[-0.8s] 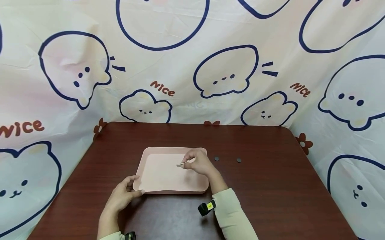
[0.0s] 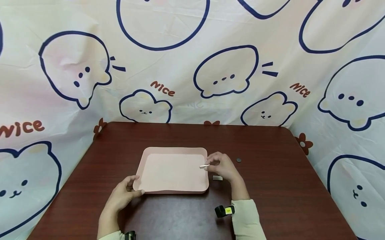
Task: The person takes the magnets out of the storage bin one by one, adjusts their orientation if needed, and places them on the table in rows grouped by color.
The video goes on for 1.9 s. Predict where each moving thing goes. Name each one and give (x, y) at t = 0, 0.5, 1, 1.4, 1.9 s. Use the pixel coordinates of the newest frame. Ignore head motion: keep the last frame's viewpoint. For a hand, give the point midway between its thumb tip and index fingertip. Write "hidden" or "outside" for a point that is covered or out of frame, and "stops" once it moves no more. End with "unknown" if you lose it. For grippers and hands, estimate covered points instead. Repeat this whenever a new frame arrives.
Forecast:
silver rectangular magnet: (204, 166) (216, 171) (229, 173) (239, 173) (244, 179)
right hand: (202, 167) (213, 172) (226, 174) (236, 174) (242, 179)

